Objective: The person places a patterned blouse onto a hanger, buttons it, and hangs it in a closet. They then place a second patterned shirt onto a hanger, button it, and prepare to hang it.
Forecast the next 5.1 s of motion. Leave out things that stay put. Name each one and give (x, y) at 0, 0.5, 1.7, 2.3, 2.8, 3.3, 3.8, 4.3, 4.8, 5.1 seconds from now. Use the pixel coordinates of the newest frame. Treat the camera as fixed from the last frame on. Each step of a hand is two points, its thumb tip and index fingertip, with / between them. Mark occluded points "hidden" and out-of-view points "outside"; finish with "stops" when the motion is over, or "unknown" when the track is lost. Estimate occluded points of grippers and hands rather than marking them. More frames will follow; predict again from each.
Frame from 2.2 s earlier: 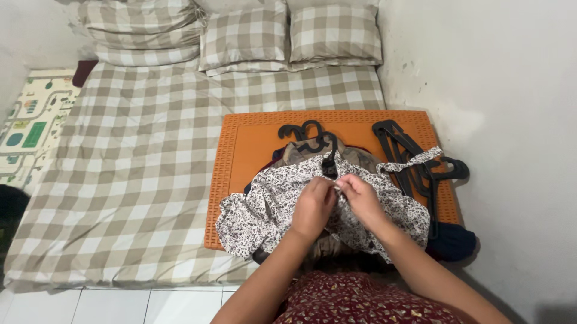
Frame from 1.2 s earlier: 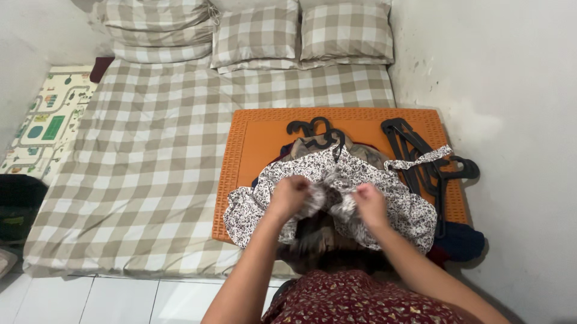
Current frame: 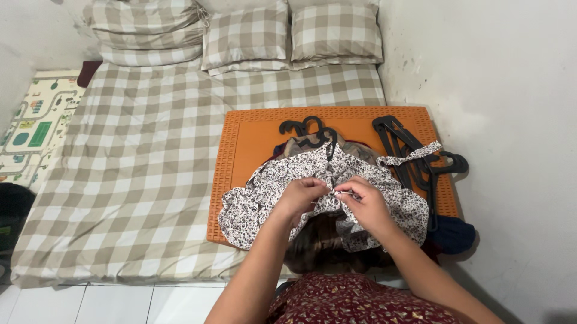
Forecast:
black-and-white patterned blouse: (325, 196) (325, 198) (323, 197) (326, 199) (333, 200) (333, 194) (337, 194) (330, 195) (329, 201) (329, 204)
left hand: (326, 190)/(325, 191) (329, 194)/(328, 193) (327, 186)/(323, 188) (329, 186)/(325, 186) (334, 189)/(334, 181) (303, 183)/(298, 182) (290, 179)/(290, 182) (303, 174)/(303, 179) (326, 183)/(327, 187) (332, 193)/(329, 187)
right hand: (337, 197)/(335, 191) (337, 199)/(337, 193) (335, 189)/(335, 184) (334, 188)/(333, 180) (342, 182)/(340, 174) (372, 177)/(364, 169) (386, 159)/(396, 154) (356, 177)/(350, 175) (340, 191)/(335, 189) (340, 189)/(338, 185)

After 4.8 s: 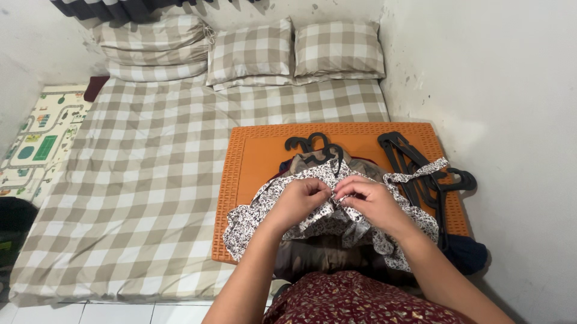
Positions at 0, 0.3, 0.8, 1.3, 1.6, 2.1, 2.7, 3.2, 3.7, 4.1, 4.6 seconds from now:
left hand: (329, 193)/(329, 197) (335, 204)/(332, 197) (333, 194)/(331, 190) (336, 196)/(328, 189) (337, 198)/(334, 189) (339, 203)/(339, 189) (282, 188)/(282, 184) (315, 176)/(317, 185) (329, 181)/(332, 187) (329, 183)/(332, 190) (339, 202)/(333, 189)
right hand: (342, 202)/(338, 199) (342, 200)/(341, 196) (338, 197)/(340, 194) (340, 195)/(337, 187) (345, 194)/(343, 187) (348, 192)/(351, 188) (382, 179)/(385, 174) (358, 189)/(355, 183) (343, 195)/(338, 193) (344, 196)/(343, 190) (346, 195)/(343, 191)

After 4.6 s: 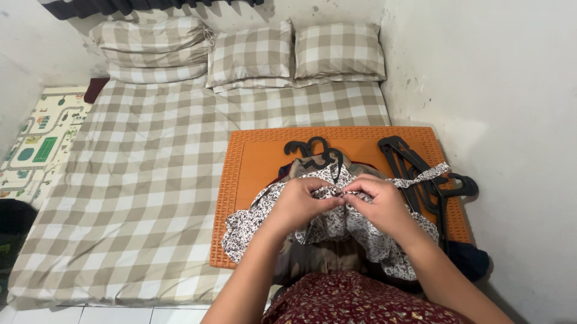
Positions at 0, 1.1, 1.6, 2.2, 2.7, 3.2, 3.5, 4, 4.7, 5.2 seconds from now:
black-and-white patterned blouse: (332, 218) (333, 217) (335, 216) (340, 216) (339, 209) (344, 209) (344, 209) (347, 210) (338, 215) (338, 216)
left hand: (339, 204)/(334, 191) (336, 195)/(336, 185) (338, 197)/(335, 190) (342, 200)/(342, 193) (304, 180)/(304, 176) (286, 176)/(290, 175) (298, 176)/(297, 176) (298, 169)/(300, 168) (330, 188)/(332, 188) (338, 195)/(338, 192)
right hand: (346, 197)/(344, 193) (345, 193)/(345, 186) (348, 193)/(349, 188) (353, 189)/(356, 192) (388, 182)/(387, 168) (396, 184)/(392, 172) (401, 173)/(403, 168) (393, 175)/(399, 169) (353, 197)/(345, 190) (350, 202)/(347, 197)

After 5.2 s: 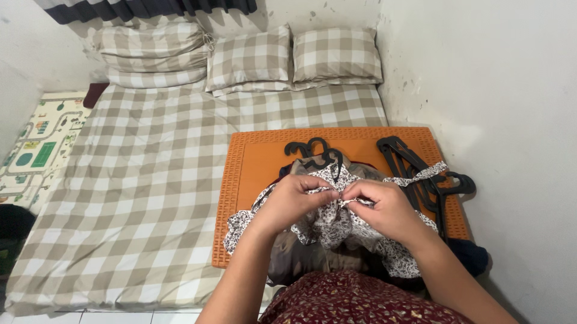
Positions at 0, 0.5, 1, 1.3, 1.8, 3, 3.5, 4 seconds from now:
left hand: (335, 196)/(336, 193) (324, 186)/(328, 190) (337, 192)/(339, 189) (339, 196)/(339, 190) (346, 204)/(336, 189) (337, 206)/(341, 195) (341, 200)/(342, 185) (340, 202)/(332, 202)
right hand: (348, 203)/(345, 199) (353, 197)/(355, 192) (354, 196)/(350, 189) (351, 202)/(348, 196) (352, 205)/(356, 201) (344, 202)/(347, 188) (350, 197)/(348, 190) (346, 202)/(346, 194)

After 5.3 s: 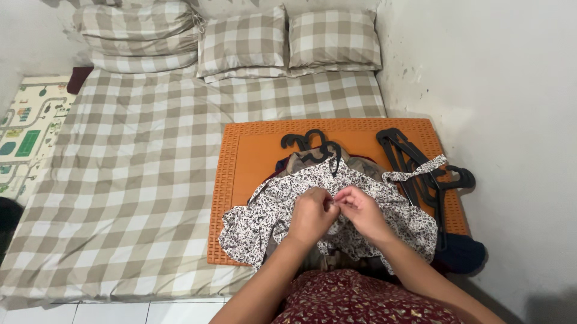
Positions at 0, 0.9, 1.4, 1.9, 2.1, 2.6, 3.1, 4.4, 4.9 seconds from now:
black-and-white patterned blouse: (332, 218) (332, 222) (348, 198) (362, 191) (366, 186) (376, 168) (385, 174) (378, 181) (361, 174)
black plastic hanger: (334, 170) (334, 170) (349, 146) (369, 128) (375, 116) (413, 49) (405, 80) (419, 94) (385, 64)
left hand: (332, 205)/(328, 203) (298, 199)/(296, 193) (307, 171)/(292, 150) (291, 142)/(288, 131) (287, 132)/(269, 111) (227, 84)/(220, 68) (294, 90)/(296, 50) (304, 93)/(307, 73) (298, 38)/(286, 39)
right hand: (337, 204)/(335, 200) (356, 193)/(359, 183) (377, 148)/(381, 137) (405, 124)/(416, 108) (418, 109)/(430, 93) (483, 37)/(486, 23) (465, 65)/(478, 36) (490, 71)/(494, 46) (512, 76)/(509, 65)

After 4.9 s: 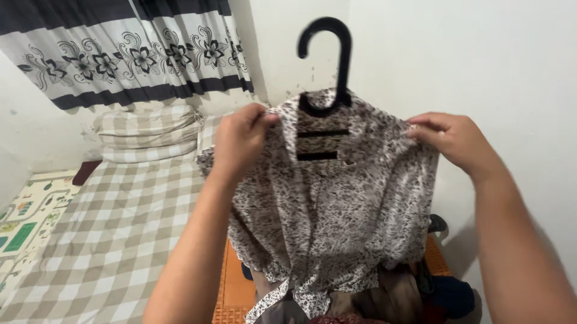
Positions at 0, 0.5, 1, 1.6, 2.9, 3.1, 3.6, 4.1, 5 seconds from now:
black-and-white patterned blouse: (326, 202) (320, 197) (315, 201) (299, 182) (283, 160) (233, 169) (92, 273) outside hidden
black plastic hanger: (323, 124) (303, 120) (307, 124) (282, 101) (273, 52) (219, 69) (73, 171) outside hidden
left hand: (275, 115)/(268, 117) (251, 116)/(246, 120) (256, 117)/(250, 119) (232, 107)/(226, 112) (113, 136)/(104, 126) (47, 185)/(34, 176) outside unknown
right hand: (408, 132)/(407, 127) (432, 122)/(429, 124) (396, 138)/(396, 121) (383, 182)/(391, 175) (357, 53)/(362, 47) (299, 65)/(307, 59) (164, 132)/(176, 127) (57, 200)/(67, 187) unknown

